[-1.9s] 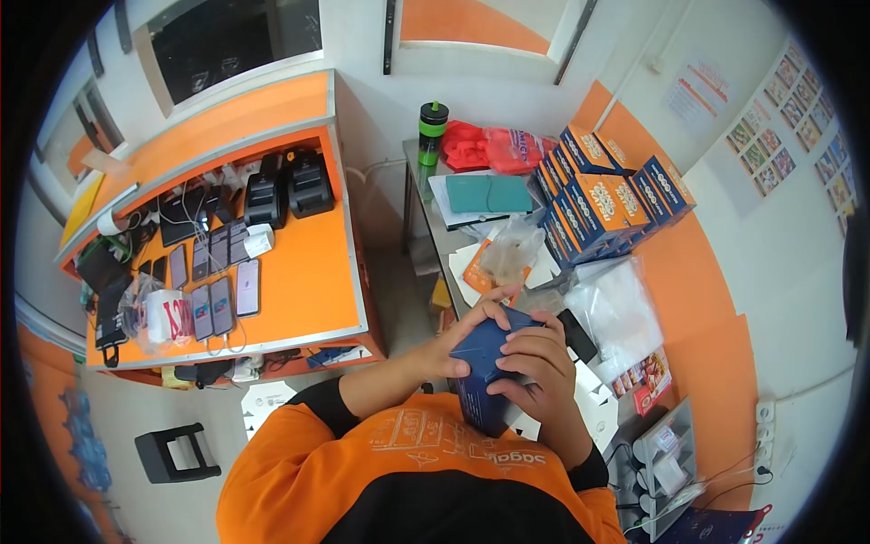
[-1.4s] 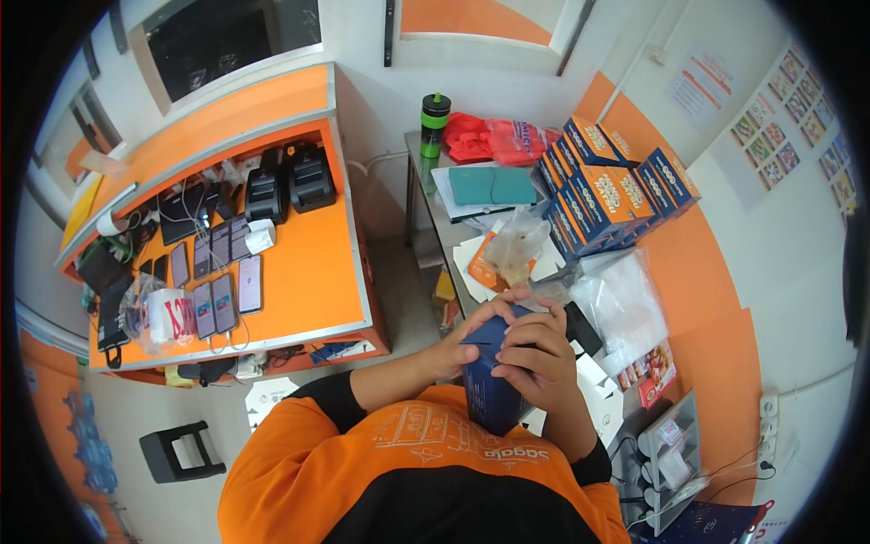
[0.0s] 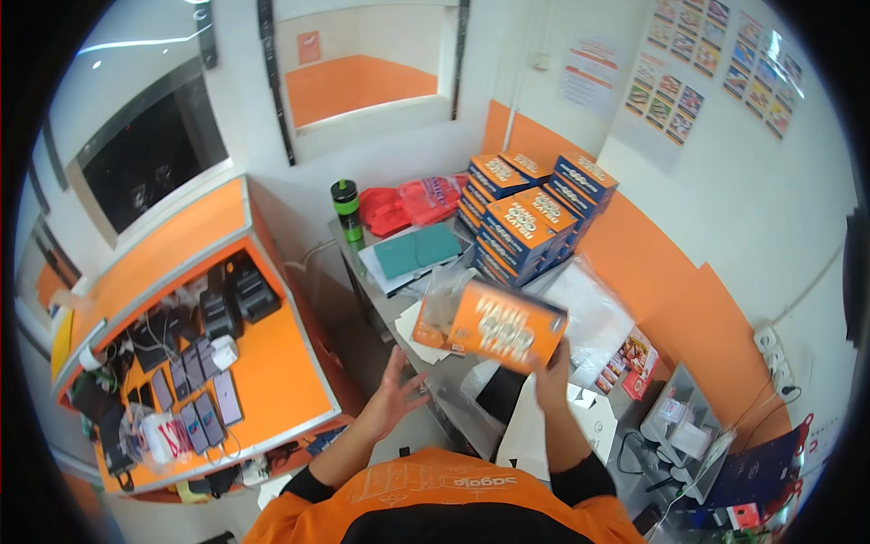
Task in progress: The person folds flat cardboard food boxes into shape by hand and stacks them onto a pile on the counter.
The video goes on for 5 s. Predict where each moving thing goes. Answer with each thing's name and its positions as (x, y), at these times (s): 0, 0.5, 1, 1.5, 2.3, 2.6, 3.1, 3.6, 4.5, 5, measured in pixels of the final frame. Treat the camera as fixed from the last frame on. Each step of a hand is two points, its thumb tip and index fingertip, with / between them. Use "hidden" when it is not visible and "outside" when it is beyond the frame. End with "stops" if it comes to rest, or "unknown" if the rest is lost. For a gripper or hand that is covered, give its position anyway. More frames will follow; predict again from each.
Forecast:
orange and blue cardboard food box: (507, 326) (554, 202) stops
orange and blue cardboard food box: (551, 428) (551, 428) (551, 428) (569, 421) (584, 442) (591, 448) (604, 454) (697, 497) outside outside
left hand: (383, 374)/(400, 349) (352, 404)/(352, 393) (354, 411)/(352, 401) (391, 404)/(388, 393) (465, 446)/(469, 427) (477, 452)/(481, 437) (532, 448)/(523, 438) (632, 466)/(644, 428) (638, 532)/(628, 532) (624, 541)/(609, 541)
right hand: (530, 352)/(546, 329) (572, 206)/(563, 213) (566, 218)/(571, 230) (509, 438)/(525, 435) (516, 453)/(528, 453) (539, 458)/(544, 463) (573, 467)/(573, 470) (695, 535)/(691, 528) (678, 535)/(691, 517) (651, 538)/(658, 530)

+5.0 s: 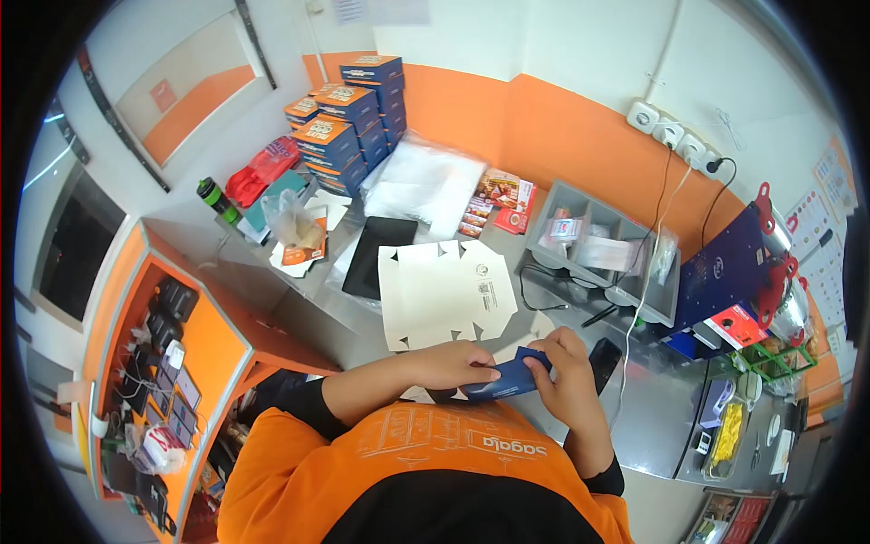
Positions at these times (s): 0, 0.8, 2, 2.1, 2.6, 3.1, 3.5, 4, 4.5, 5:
orange and blue cardboard food box: (500, 375) (489, 319) (498, 312) (504, 310) (516, 332) (522, 334) (594, 336) (543, 327) (557, 368) (540, 342)
left hand: (497, 378)/(486, 384) (490, 314)/(491, 325) (517, 336)/(521, 316) (518, 336)/(521, 317) (531, 352)/(540, 333) (542, 368)/(554, 342) (504, 354)/(546, 342) (503, 382)/(505, 365) (505, 410)/(498, 398) (488, 382)/(483, 384)
right hand: (529, 366)/(529, 352) (515, 377)/(539, 342) (520, 379)/(538, 354) (526, 381)/(541, 357) (549, 389)/(560, 368) (557, 379)/(572, 359) (635, 314)/(629, 301) (572, 340)/(565, 347) (554, 372)/(550, 361) (566, 357)/(567, 350)

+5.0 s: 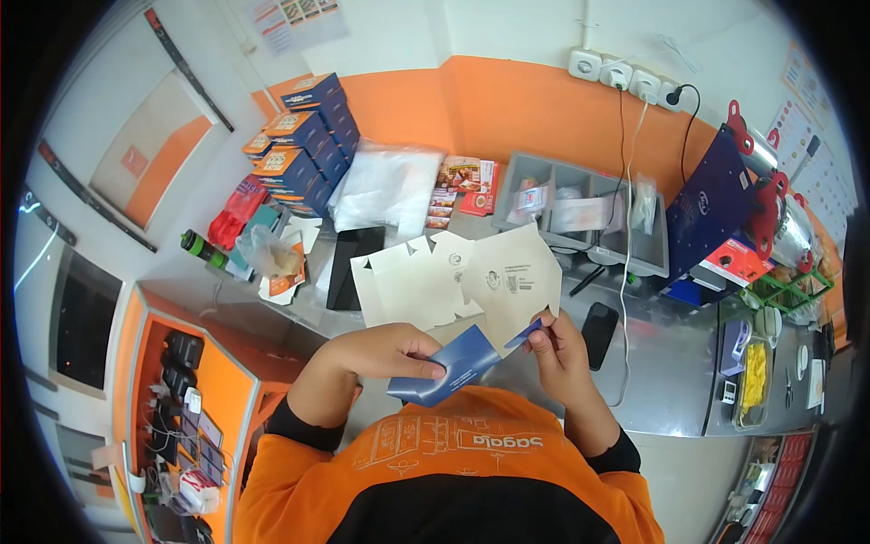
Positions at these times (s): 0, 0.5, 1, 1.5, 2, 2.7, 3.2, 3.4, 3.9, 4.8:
orange and blue cardboard food box: (483, 326) (472, 344) (453, 355) (423, 313) (434, 305) (448, 336) (490, 319) (493, 335) (497, 323) (498, 341)
left hand: (443, 375)/(444, 377) (465, 369)/(471, 379) (461, 356)/(461, 365) (444, 301)/(449, 285) (463, 322)/(464, 298) (487, 348)/(480, 314) (447, 393)/(476, 374) (421, 354)/(413, 332) (439, 293)/(443, 289) (457, 318)/(470, 298)
right hand: (523, 336)/(523, 328) (495, 358)/(501, 339) (480, 377)/(477, 338) (492, 355)/(486, 340) (492, 352)/(481, 332) (502, 355)/(488, 337) (539, 331)/(546, 312) (540, 345)/(546, 331) (543, 287)/(547, 281) (541, 289)/(545, 286)

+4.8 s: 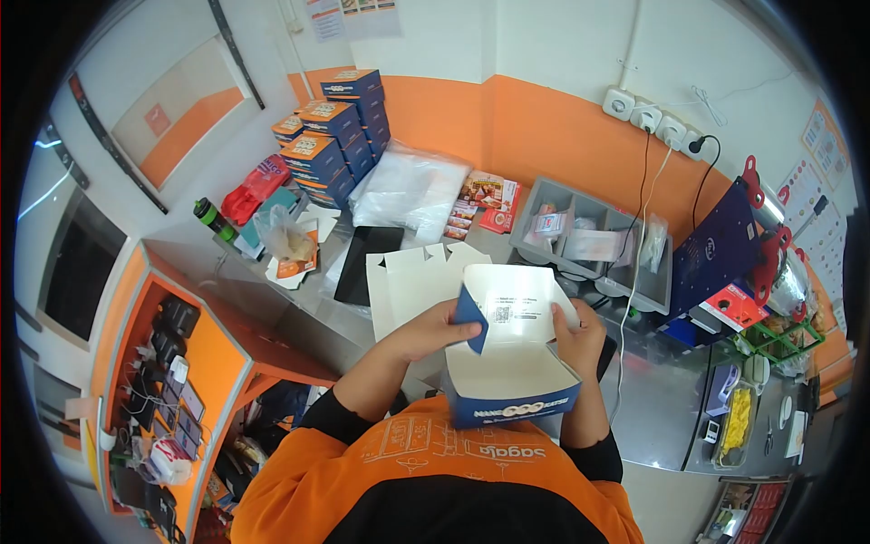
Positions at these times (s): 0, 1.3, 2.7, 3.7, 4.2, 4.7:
orange and blue cardboard food box: (511, 351) (497, 368) (496, 373) (496, 367) stops
left hand: (479, 323)/(489, 306) (488, 311)/(497, 301) (480, 323)/(481, 309) (472, 373)/(464, 344) (481, 374)/(463, 343) (471, 381)/(450, 332)
right hand: (556, 307)/(559, 305) (552, 324)/(547, 308) (544, 331)/(551, 320) (519, 383)/(525, 355) (522, 374)/(529, 353) (530, 362)/(530, 357)

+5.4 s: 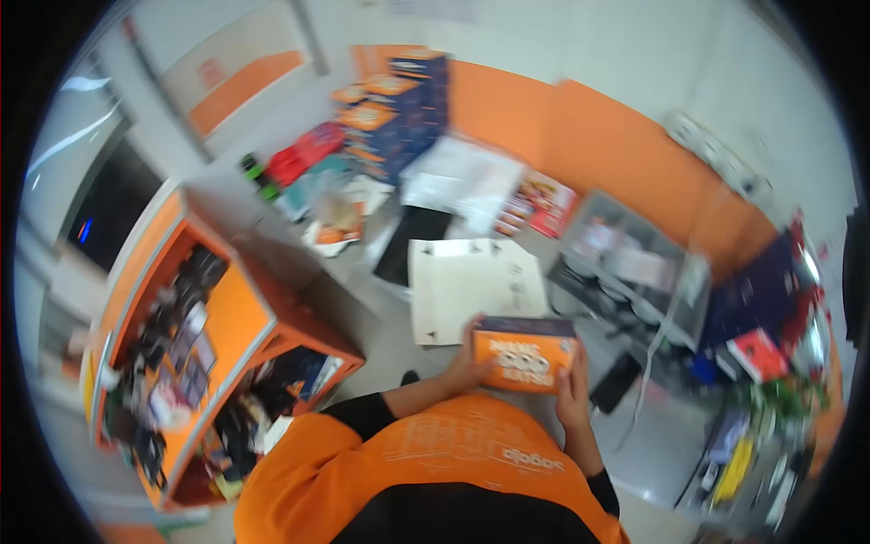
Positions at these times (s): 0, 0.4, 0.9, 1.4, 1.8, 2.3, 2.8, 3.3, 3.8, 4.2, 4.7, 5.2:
orange and blue cardboard food box: (523, 354) (519, 349) (528, 362) (525, 378) (528, 380) (528, 377) (527, 377) (530, 373) (528, 378) (528, 376) (505, 287) (407, 76)
left hand: (497, 359)/(482, 316) (497, 343)/(497, 323) (507, 346)/(498, 345) (502, 366)/(501, 343) (502, 399)/(529, 365) (512, 392)/(534, 366) (497, 399)/(523, 377) (502, 388)/(525, 371) (491, 394)/(515, 382) (502, 397)/(510, 379) (404, 321)/(406, 301) (276, 286)/(277, 277)
right hand: (561, 370)/(571, 344) (557, 375)/(590, 339) (560, 373)/(593, 345) (554, 383)/(572, 371) (535, 415)/(542, 377) (541, 409)/(537, 380) (538, 409)/(533, 387) (541, 406)/(535, 384) (537, 414)/(531, 394) (532, 409)/(545, 373) (497, 331)/(506, 287) (382, 89)/(395, 67)

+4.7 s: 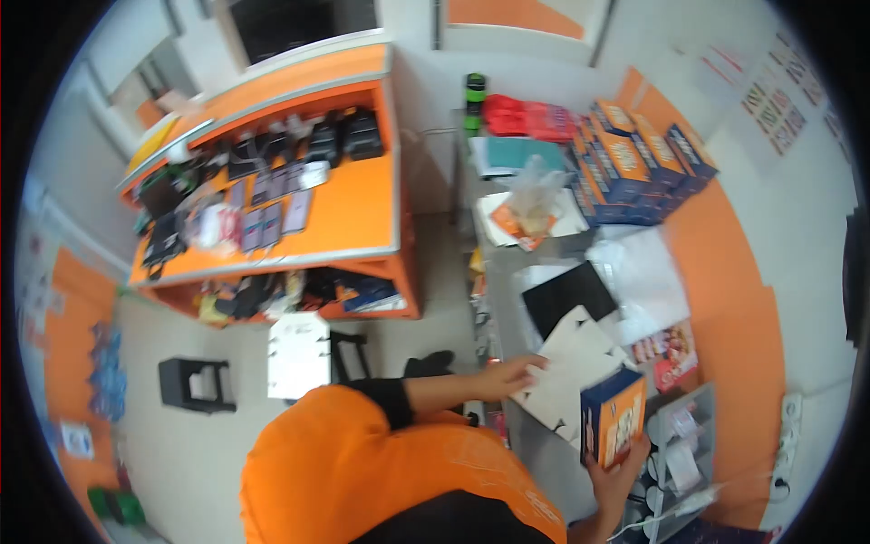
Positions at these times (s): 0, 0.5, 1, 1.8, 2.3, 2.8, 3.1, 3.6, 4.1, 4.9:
orange and blue cardboard food box: (614, 419) (682, 161) (669, 146) stops
orange and blue cardboard food box: (568, 370) (568, 370) (568, 370) (584, 390) (586, 398) (580, 388) (579, 392) (653, 442) (581, 456) (560, 501)
left hand: (531, 384)/(544, 365) (432, 233)/(439, 225) (436, 212)/(444, 208) (565, 286)/(575, 291) (547, 369)/(540, 373) (536, 379)/(534, 376) (538, 380)/(536, 365) (617, 358)/(630, 325) (624, 476)/(624, 471) (577, 514)/(574, 513)
right hand: (591, 459)/(629, 440) (670, 162)/(694, 156) (660, 145)/(681, 143) (535, 375)/(545, 382) (539, 384)/(536, 393) (580, 422)/(579, 432) (592, 429)/(586, 439) (643, 528)/(639, 518) (596, 524)/(598, 518) (600, 534)/(610, 533)

